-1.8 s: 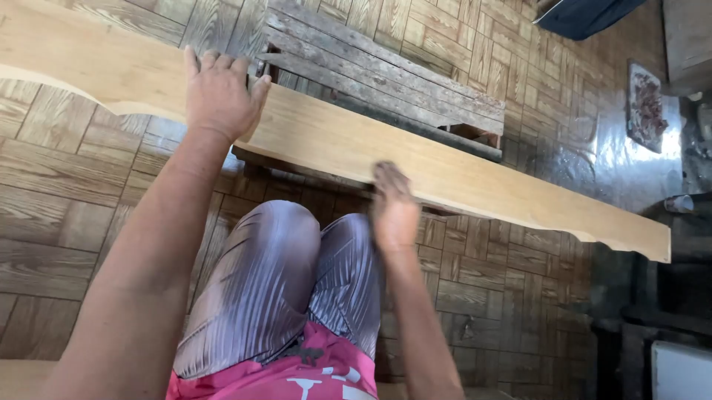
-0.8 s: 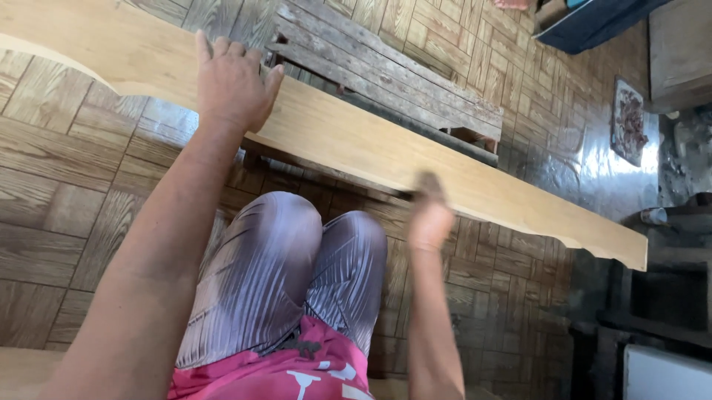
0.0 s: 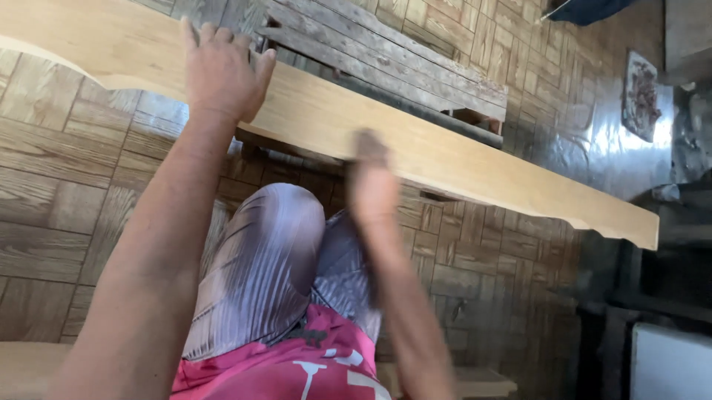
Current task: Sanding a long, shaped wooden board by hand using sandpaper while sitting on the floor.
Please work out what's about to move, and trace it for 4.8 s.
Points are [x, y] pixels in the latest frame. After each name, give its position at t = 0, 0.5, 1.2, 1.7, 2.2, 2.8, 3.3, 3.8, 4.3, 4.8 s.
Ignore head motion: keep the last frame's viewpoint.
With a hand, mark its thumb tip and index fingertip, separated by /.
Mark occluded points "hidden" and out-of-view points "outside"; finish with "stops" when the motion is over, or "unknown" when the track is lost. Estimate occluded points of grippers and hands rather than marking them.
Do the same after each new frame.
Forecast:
small reddish-brown piece of sandpaper: [368, 142] [451, 176] [445, 158] [364, 123] [414, 138] [477, 166] [472, 168] [436, 172] [498, 191] [458, 160]
left hand: [277, 49]/[245, 49] [301, 43]/[268, 36] [318, 57]/[288, 10] [316, 48]/[289, 12] [313, 46]/[285, 12] [312, 47]/[285, 16] [313, 46]/[284, 16] [311, 46]/[284, 15] [306, 40]/[277, 16] [405, 79]/[391, 52]
right hand: [368, 164]/[364, 132] [453, 181]/[455, 170] [443, 164]/[442, 151] [366, 149]/[349, 114] [411, 149]/[421, 132] [482, 163]/[477, 172] [471, 179]/[473, 157] [418, 177]/[420, 163] [498, 190]/[491, 186] [464, 156]/[457, 145]

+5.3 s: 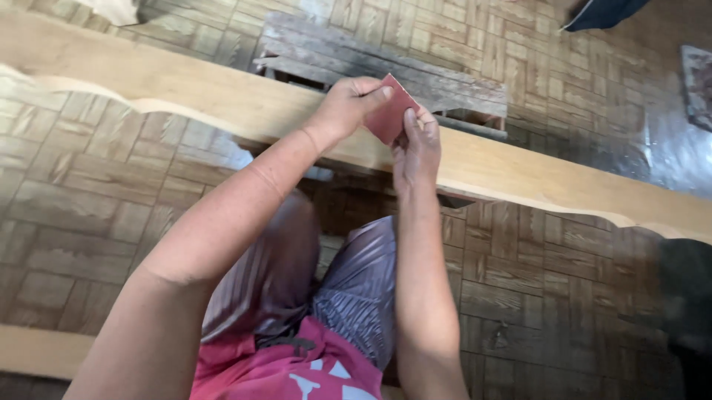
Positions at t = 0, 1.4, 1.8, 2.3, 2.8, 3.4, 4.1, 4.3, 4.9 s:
small reddish-brown piece of sandpaper: [390, 110] [274, 119] [389, 139] [327, 125] [236, 105] [359, 134] [402, 148] [365, 135] [297, 107]
left hand: [395, 93]/[396, 96] [290, 147]/[292, 128] [404, 160]/[399, 154] [335, 142]/[336, 132] [250, 124]/[252, 112] [362, 155]/[372, 148] [405, 169]/[410, 161] [379, 153]/[373, 152] [315, 118]/[314, 110]
right hand: [408, 108]/[412, 104] [441, 160]/[452, 142] [444, 161]/[455, 142] [443, 158]/[455, 140] [447, 150]/[471, 137] [452, 139]/[479, 131] [453, 143]/[479, 135] [439, 149]/[454, 128] [356, 146]/[373, 119]

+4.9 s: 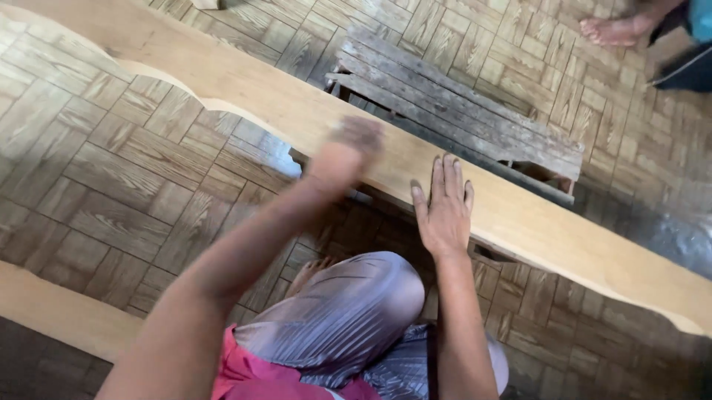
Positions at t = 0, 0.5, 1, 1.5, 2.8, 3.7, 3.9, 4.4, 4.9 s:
small reddish-brown piece of sandpaper: [360, 132] [246, 96] [374, 147] [407, 169] [304, 100] [339, 119] [304, 107] [405, 163] [269, 80]
left hand: [377, 148]/[377, 138] [268, 109]/[270, 100] [384, 166]/[393, 157] [417, 186]/[422, 179] [327, 101]/[329, 93] [370, 151]/[374, 138] [319, 125]/[322, 104] [415, 187]/[422, 173] [268, 96]/[278, 81]
right hand: [414, 187]/[436, 161] [450, 199]/[466, 174] [449, 201]/[467, 177] [452, 204]/[472, 181] [457, 206]/[477, 183] [453, 205]/[474, 183] [456, 205]/[476, 182] stops

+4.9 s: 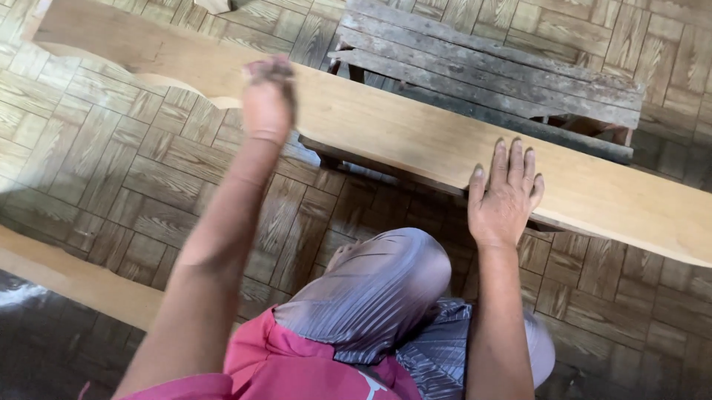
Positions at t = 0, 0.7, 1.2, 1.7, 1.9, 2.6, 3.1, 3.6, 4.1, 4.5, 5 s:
small reddish-brown piece of sandpaper: [270, 70] [259, 63] [386, 102] [423, 120] [404, 127] [445, 123] [308, 77] [323, 90] [404, 135] [239, 79] [424, 126]
left hand: [271, 86]/[280, 70] [278, 81]/[278, 71] [401, 118]/[402, 112] [417, 141]/[438, 115] [408, 153]/[427, 133] [454, 140]/[466, 138] [317, 90]/[328, 75] [313, 122]/[343, 103] [410, 161]/[419, 146] [232, 90]/[252, 88] [434, 143]/[435, 144]

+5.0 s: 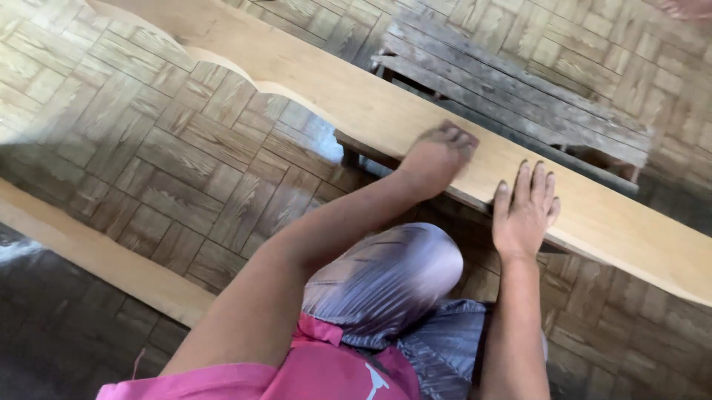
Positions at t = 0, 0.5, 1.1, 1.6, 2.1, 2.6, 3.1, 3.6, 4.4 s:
small reddish-brown piece of sandpaper: [458, 138] [504, 147] [526, 173] [604, 221] [540, 178] [608, 222] [671, 252] [660, 255] [702, 290]
left hand: [465, 155]/[466, 156] [519, 127]/[513, 125] [336, 51]/[316, 38] [337, 52]/[321, 43] [329, 55]/[322, 45] stops
right hand: [501, 185]/[524, 166] [504, 144]/[507, 136] [509, 181]/[518, 164] [598, 225]/[586, 216] [527, 187]/[522, 173] [599, 229]/[612, 214] [686, 246]/[655, 247] [659, 253]/[655, 246] [702, 285]/[700, 280]

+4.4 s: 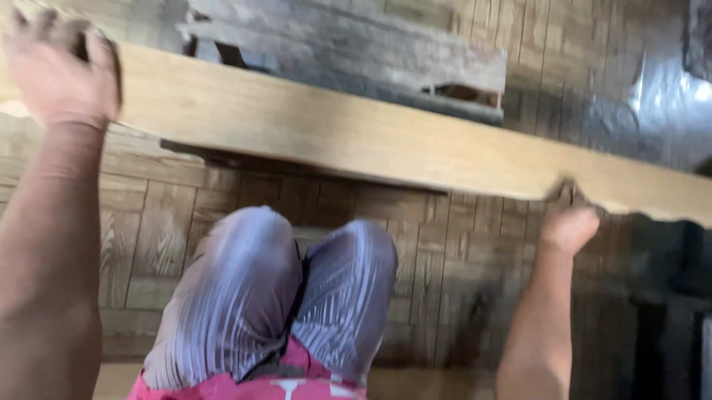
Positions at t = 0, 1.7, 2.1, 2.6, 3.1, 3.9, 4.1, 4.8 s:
small reddish-brown piece of sandpaper: [567, 191] hidden [426, 121] [517, 142] [296, 99] [288, 121] [338, 132] [318, 157]
right hand: [567, 186]/[565, 182] [453, 158]/[442, 160] [417, 134]/[415, 115] [508, 143]/[505, 131] [287, 117]/[282, 96] [290, 141]/[281, 117] [346, 149]/[331, 128] [316, 176]/[308, 152]

